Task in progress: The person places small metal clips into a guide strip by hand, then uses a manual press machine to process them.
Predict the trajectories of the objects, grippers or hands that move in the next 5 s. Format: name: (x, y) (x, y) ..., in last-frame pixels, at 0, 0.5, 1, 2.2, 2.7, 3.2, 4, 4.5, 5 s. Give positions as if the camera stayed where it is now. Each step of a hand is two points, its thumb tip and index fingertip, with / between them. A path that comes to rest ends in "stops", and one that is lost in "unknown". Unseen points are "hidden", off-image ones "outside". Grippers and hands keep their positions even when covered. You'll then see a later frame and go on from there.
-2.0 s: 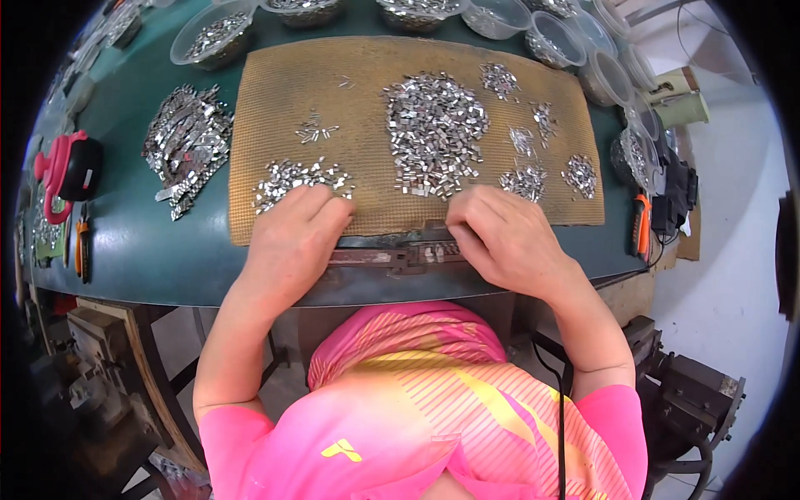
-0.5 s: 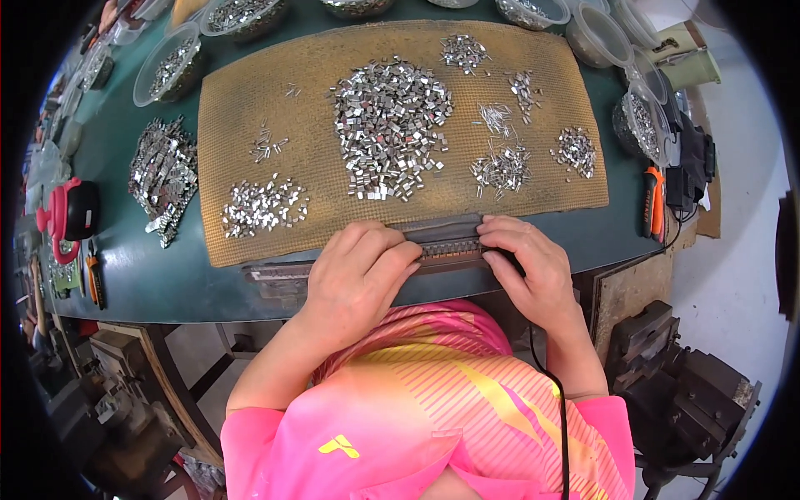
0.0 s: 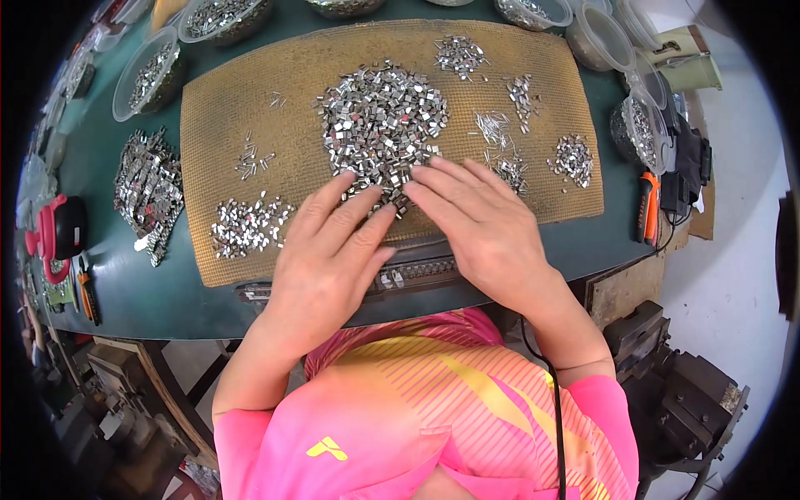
left hand: (379, 254)/(388, 212) (414, 291)/(427, 252) (399, 221)/(406, 196) (395, 238)/(396, 224) (451, 270)/(459, 259) (382, 232)/(388, 219) (407, 204)/(408, 194) (374, 223)/(374, 210) (374, 241)/(377, 228)
right hand: (446, 222)/(423, 188) (466, 254)/(445, 234) (444, 210)/(449, 199) (439, 216)/(451, 205) (446, 207)/(452, 200) (470, 263)/(474, 256) (435, 203)/(445, 197) (449, 215)/(454, 209) (459, 266)/(460, 256)

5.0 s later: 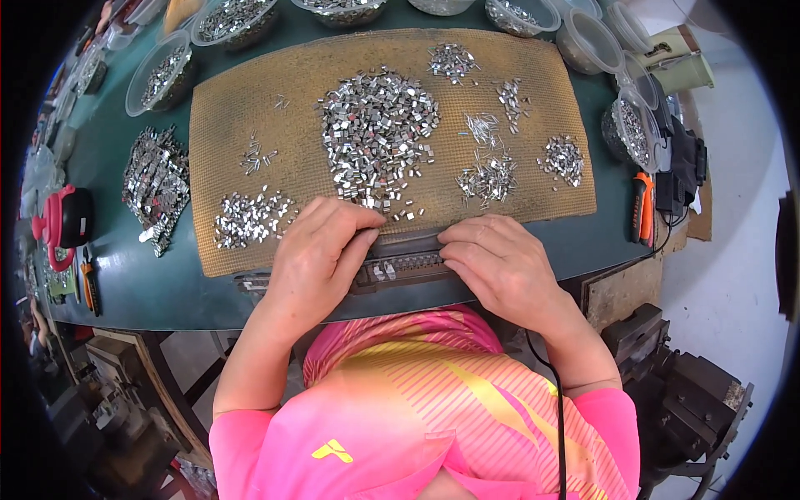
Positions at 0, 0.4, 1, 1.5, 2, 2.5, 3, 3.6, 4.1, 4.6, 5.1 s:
left hand: (369, 236)/(372, 222) (408, 252)/(410, 240) (387, 242)/(393, 231) (394, 230)/(393, 218) (384, 222)/(379, 215) (366, 236)/(366, 224) (394, 257)/(394, 247) (372, 225)/(377, 211) (378, 224)/(375, 214) (384, 223)/(384, 214) (390, 225)/(383, 215)
right hand: (452, 262)/(452, 251) (429, 220)/(438, 213) (443, 254)/(446, 246) (422, 228)/(430, 219) (418, 221)/(425, 210) (431, 267)/(438, 255) (415, 216)/(424, 204) (428, 218)/(435, 210) (424, 258)/(422, 251) (413, 217)/(421, 207) (419, 266)/(417, 256)

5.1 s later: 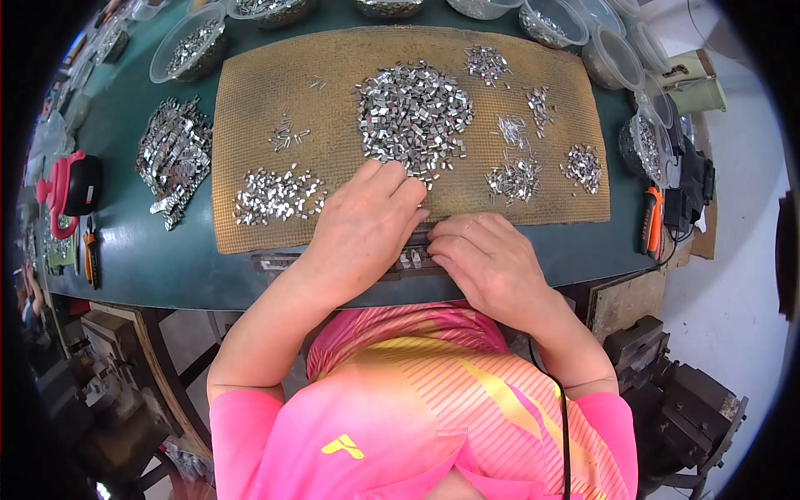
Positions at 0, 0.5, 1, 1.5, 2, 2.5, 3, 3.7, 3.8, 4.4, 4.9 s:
hinged metal guide strip jig: (420, 259) (420, 259) (420, 259) (420, 259) (420, 259) (420, 259) (438, 259) (450, 259) (451, 254) (451, 256) (442, 274)
left hand: (415, 217)/(409, 205) (413, 209)/(412, 200) (386, 224)/(386, 211) (415, 259)/(420, 248) (406, 253)/(412, 242) (398, 253)/(407, 239) (296, 268)/(284, 249) (368, 353)/(354, 335) (445, 325)/(459, 296) (393, 266)/(397, 226) (390, 285)/(393, 259)
right hand: (441, 259)/(441, 248) (474, 219)/(475, 208) (490, 258)/(490, 246) (490, 253)/(491, 244) (491, 250)/(493, 244) (483, 253)/(490, 241) (482, 255)/(488, 241) (523, 249)/(523, 232) (518, 250)/(518, 231) (509, 270)/(514, 253) (494, 297)/(493, 248)

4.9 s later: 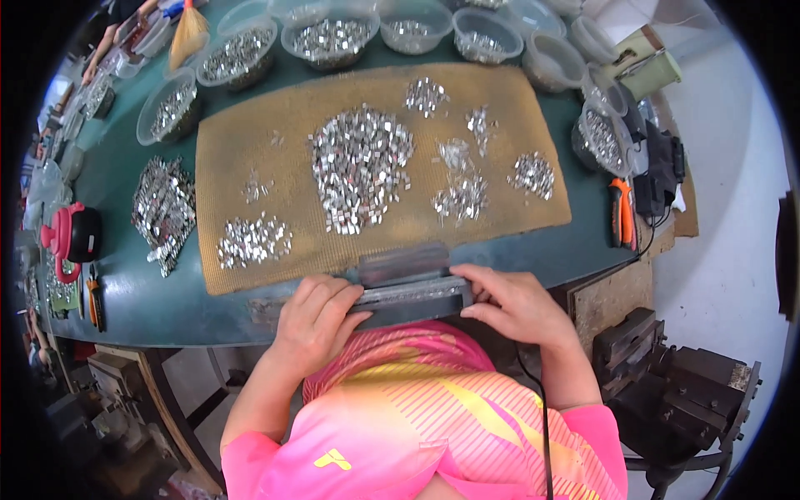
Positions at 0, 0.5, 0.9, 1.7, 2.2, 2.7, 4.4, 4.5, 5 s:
left hand: (363, 314)/(359, 288) (369, 314)/(359, 286) (378, 308)/(370, 282) (272, 186)/(264, 183) (272, 181)/(267, 177) (276, 215)/(274, 204) (353, 280)/(359, 263) (308, 235)/(307, 218) (266, 196)/(260, 193)
right hand: (463, 314)/(455, 268) (469, 147)/(466, 138) (457, 119)/(460, 118) (475, 241)/(476, 231) (457, 286)/(456, 277) (461, 292)/(453, 282) (472, 237)/(472, 232) (472, 235)/(473, 231) (457, 278)/(460, 268)

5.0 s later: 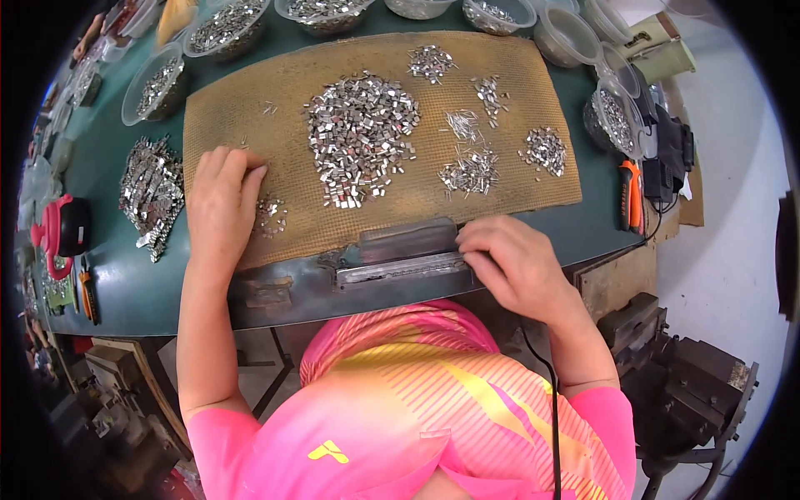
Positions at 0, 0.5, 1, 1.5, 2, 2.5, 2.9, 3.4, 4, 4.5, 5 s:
left hand: (258, 171)/(251, 167) (274, 214)/(265, 207) (304, 236)/(296, 228) (333, 244)/(332, 229) (391, 276)/(394, 265) (396, 281)/(396, 271) (397, 278)/(400, 270) (395, 285)/(397, 271) stops
right hand: (466, 256)/(470, 246) (457, 268)/(461, 259) (466, 260)/(460, 246) (462, 205)/(459, 195) (478, 228)/(476, 218) (471, 245)/(472, 236) (459, 266)/(459, 256) (449, 269)/(450, 258) (450, 271)/(449, 261) (456, 271)/(454, 263) (459, 272)/(456, 264)

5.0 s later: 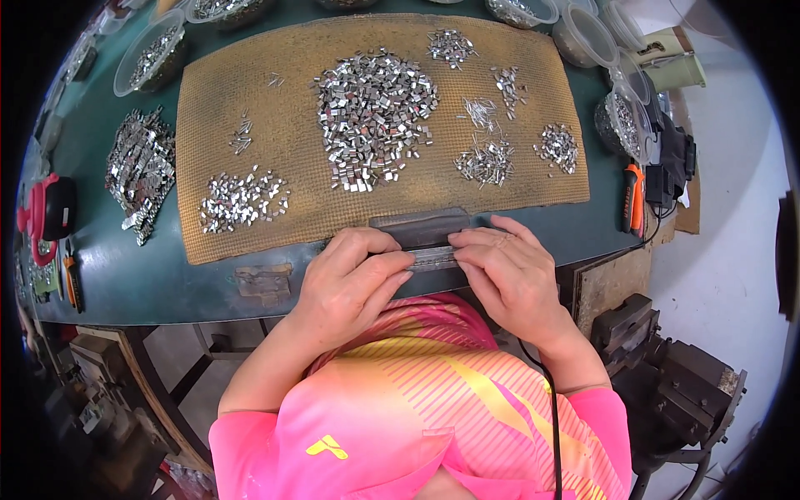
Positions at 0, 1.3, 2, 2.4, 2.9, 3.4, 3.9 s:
left hand: (402, 275)/(407, 258) (405, 276)/(410, 257) (403, 279)/(409, 259) (402, 281)/(410, 258) (397, 278)/(402, 254) (377, 257)/(379, 233) (252, 146)/(252, 136)
right hand: (466, 263)/(464, 254) (468, 267)/(465, 259) (466, 263)/(464, 249) (475, 260)/(479, 252) (502, 193)/(503, 179) (515, 195)/(519, 188) (515, 207)/(516, 197)

